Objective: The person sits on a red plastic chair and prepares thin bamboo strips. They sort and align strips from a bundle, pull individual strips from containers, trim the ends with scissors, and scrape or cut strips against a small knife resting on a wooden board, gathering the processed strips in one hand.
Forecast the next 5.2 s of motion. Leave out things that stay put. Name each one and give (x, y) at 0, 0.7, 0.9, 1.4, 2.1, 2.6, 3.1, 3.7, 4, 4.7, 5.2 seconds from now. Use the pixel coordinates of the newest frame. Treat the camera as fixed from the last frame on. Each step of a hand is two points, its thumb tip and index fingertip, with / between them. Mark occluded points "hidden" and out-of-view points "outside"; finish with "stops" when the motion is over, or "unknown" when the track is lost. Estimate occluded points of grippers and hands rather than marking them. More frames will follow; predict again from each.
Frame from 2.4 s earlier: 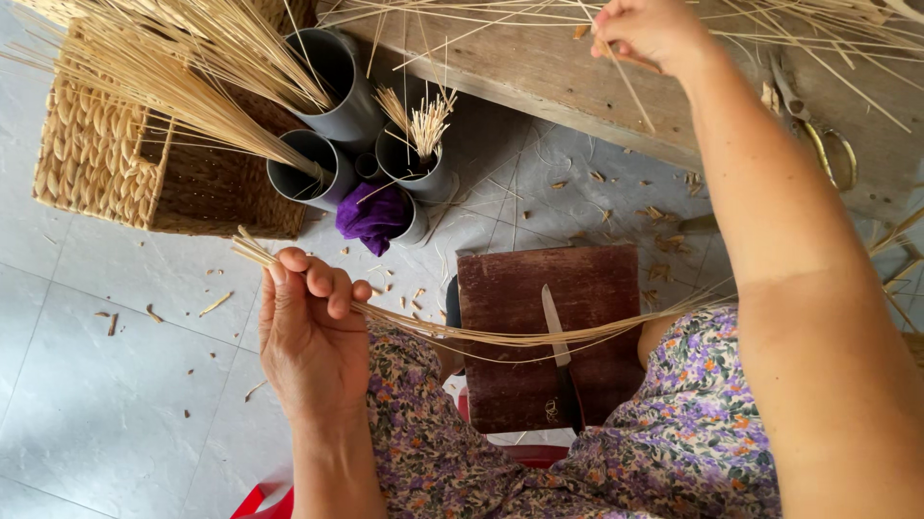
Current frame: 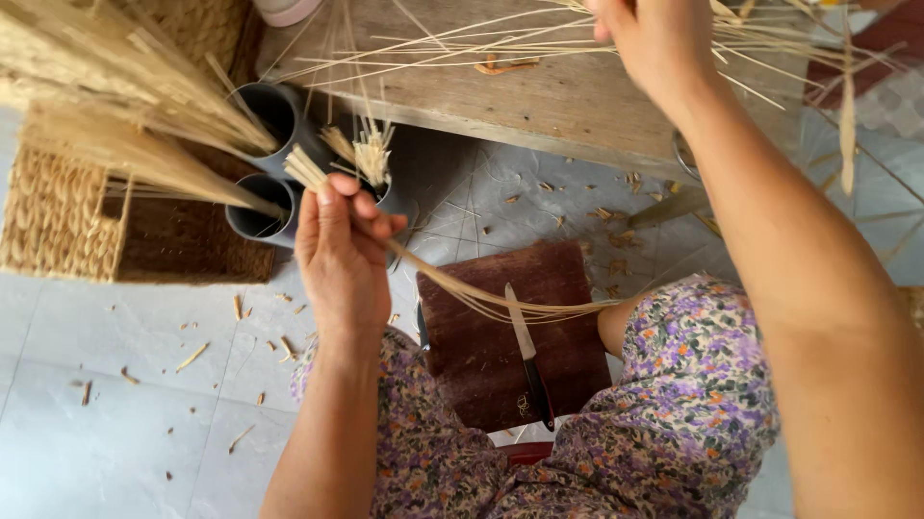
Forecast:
bundle of thin bamboo strips: (440, 278) (430, 275) (426, 277) (418, 283) (417, 251) (420, 252) (426, 275) (429, 275) (448, 277) (427, 270) (409, 274)
single thin bamboo strip: hidden (474, 246) (487, 266) hidden hidden hidden hidden hidden hidden hidden hidden
single thin bamboo strip: hidden hidden hidden hidden hidden (554, 1) outside (550, 92) (641, 87) (555, 288) (579, 295)
left hand: (320, 188)/(351, 190) (304, 196)/(339, 189) (296, 201)/(332, 192) (267, 209)/(301, 206) (267, 189)/(299, 187) (275, 188)/(305, 188) (292, 194)/(320, 192) (310, 191)/(342, 189) (326, 185)/(358, 180) (272, 199)/(304, 185) (255, 205)/(292, 191)

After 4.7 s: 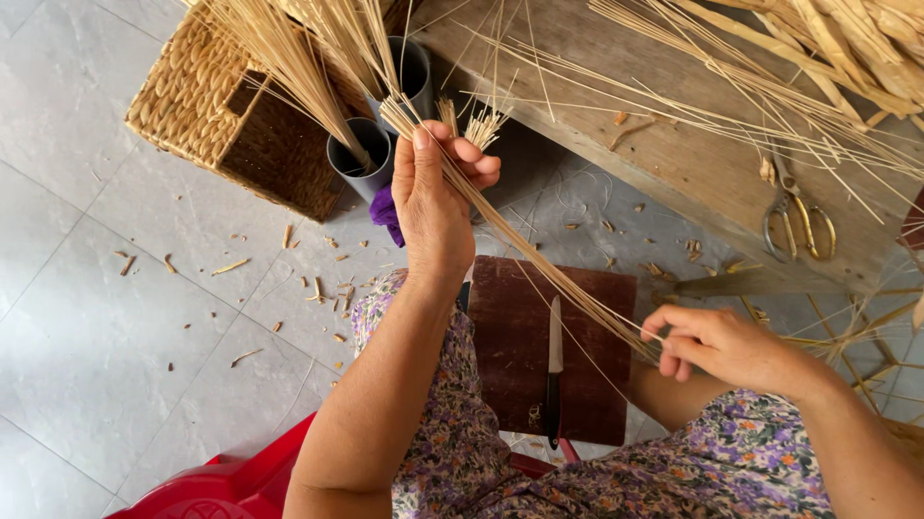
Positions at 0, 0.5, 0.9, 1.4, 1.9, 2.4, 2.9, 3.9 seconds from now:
bundle of thin bamboo strips: (523, 247) (509, 244) (515, 256) (519, 247) (520, 228) (494, 209) (491, 217) (544, 263)
single thin bamboo strip: (614, 313) (632, 329) (645, 339) hidden hidden hidden hidden hidden
single thin bamboo strip: hidden hidden hidden hidden hidden (480, 35) (568, 62) (717, 73)
left hand: (416, 134)/(445, 133) (403, 134)/(436, 134) (404, 139)/(432, 145) (410, 145)/(436, 150) (429, 137)/(453, 146) (412, 139)/(436, 144) (399, 141)/(424, 149) (445, 142)/(466, 151)
right hand: (664, 340)/(647, 335) (679, 353)/(659, 351) (675, 339)/(654, 328) (661, 149)/(657, 145) (547, 112)/(544, 97) (486, 44)/(477, 39) (584, 45)/(583, 49) (786, 89)/(787, 100)

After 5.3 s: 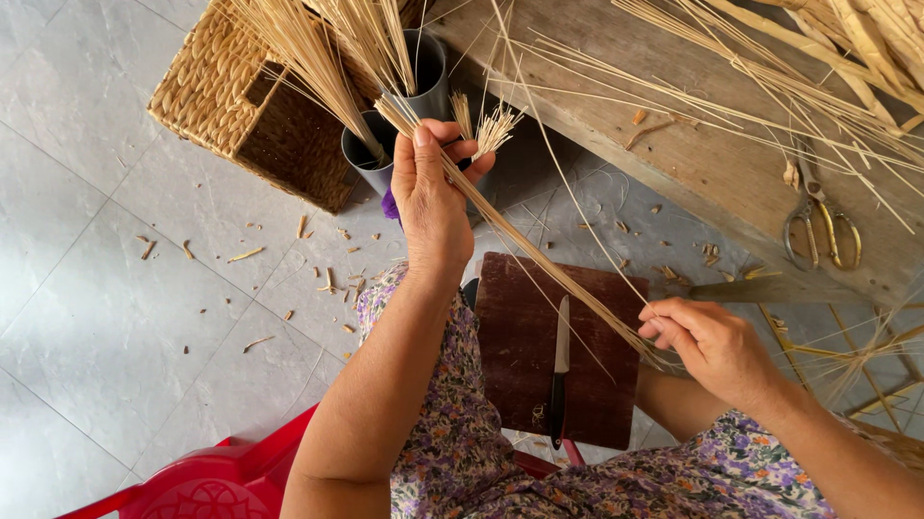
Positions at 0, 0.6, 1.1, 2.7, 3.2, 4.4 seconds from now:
bundle of thin bamboo strips: (523, 242) (525, 244) (516, 248) (532, 248) (530, 222) (518, 244)
single thin bamboo strip: (570, 195) (579, 285) hidden hidden hidden hidden
left hand: (419, 130)/(444, 131) (424, 134)/(450, 132) (410, 138)/(440, 141) (434, 125)/(453, 140) (443, 122)/(470, 124) (391, 143)/(419, 144)
right hand: (664, 322)/(647, 312) (643, 334)/(633, 323) (624, 311)/(618, 299) unknown

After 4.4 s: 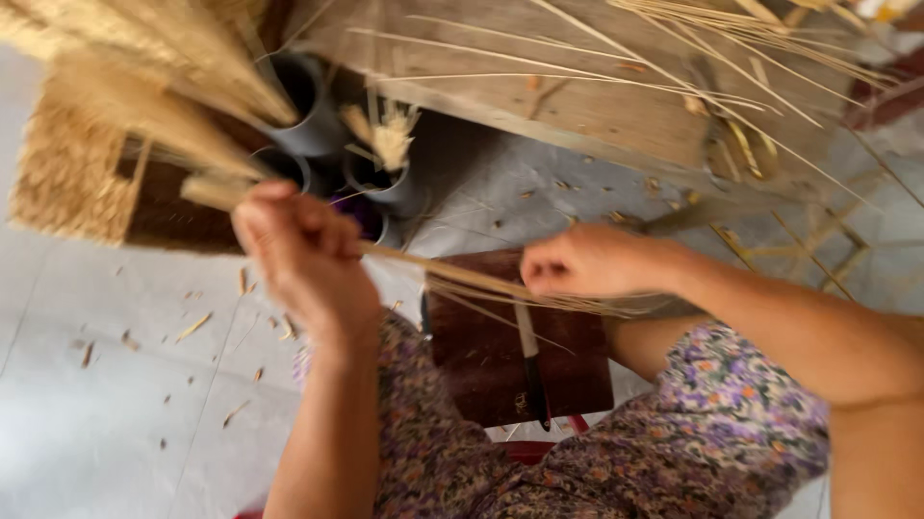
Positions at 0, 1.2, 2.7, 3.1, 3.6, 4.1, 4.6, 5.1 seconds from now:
bundle of thin bamboo strips: (426, 265) (462, 274) (467, 277) (517, 334) (533, 335) (507, 309) (503, 276) (496, 278)
left hand: (245, 205)/(282, 195) (290, 181)/(322, 185) (317, 194)/(355, 183) (466, 225)/(503, 224) (469, 256)/(500, 263) (383, 223)/(416, 233) (379, 193)/(413, 204) (374, 196)/(407, 204)

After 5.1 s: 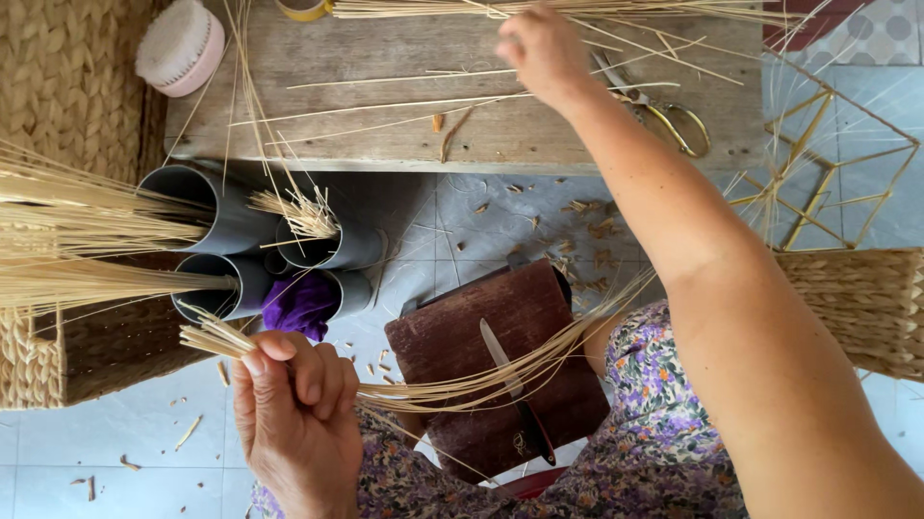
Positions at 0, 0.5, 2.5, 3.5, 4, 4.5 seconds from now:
bundle of thin bamboo strips: (411, 394) (416, 396) (450, 430) (400, 432) (433, 439) (448, 443)
single thin bamboo strip: (448, 76) (473, 100) (515, 77) hidden hidden hidden
left hand: (249, 357)/(290, 350) (250, 356)/(293, 352) (319, 359)/(356, 361) (296, 357)/(331, 358) (368, 353)/(405, 347) (327, 374)/(362, 374)
right hand: (496, 45)/(503, 21) (504, 101)/(513, 91) outside (418, 52)/(397, 30) (340, 332)/(294, 322) (660, 95)/(652, 94)

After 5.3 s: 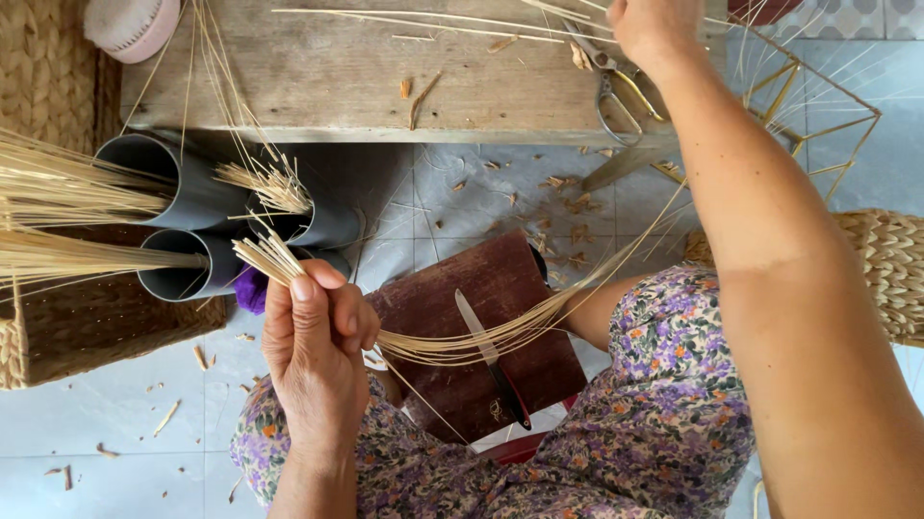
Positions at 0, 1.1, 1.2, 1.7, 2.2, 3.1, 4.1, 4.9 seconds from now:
bundle of thin bamboo strips: (433, 347) (451, 405) (453, 406) (459, 399) (476, 399) (482, 427) (347, 348) (405, 289)
metal scissors with brass handles: (608, 69) (617, 229) (574, 267) (537, 289) (557, 243) (511, 365) (436, 305) (823, 175)
left hand: (297, 282)/(335, 284) (395, 306)/(426, 304) (406, 308)/(434, 307) (431, 315)/(459, 313) (459, 321)/(485, 318) (478, 356)/(505, 348) (130, 401)/(159, 376) (48, 423)/(42, 397)

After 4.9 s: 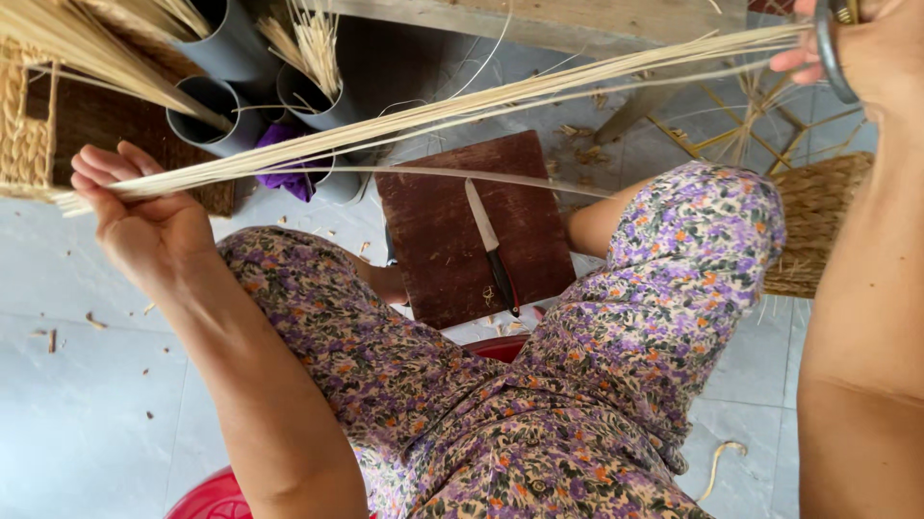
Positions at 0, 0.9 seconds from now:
bundle of thin bamboo strips: (433, 112) (388, 152)
metal scissors with brass handles: (834, 36) (572, 124)
left hand: (73, 192)/(71, 167) (52, 216)/(52, 191)
right hand: (809, 32)/(806, 8) (590, 182)/(569, 109)

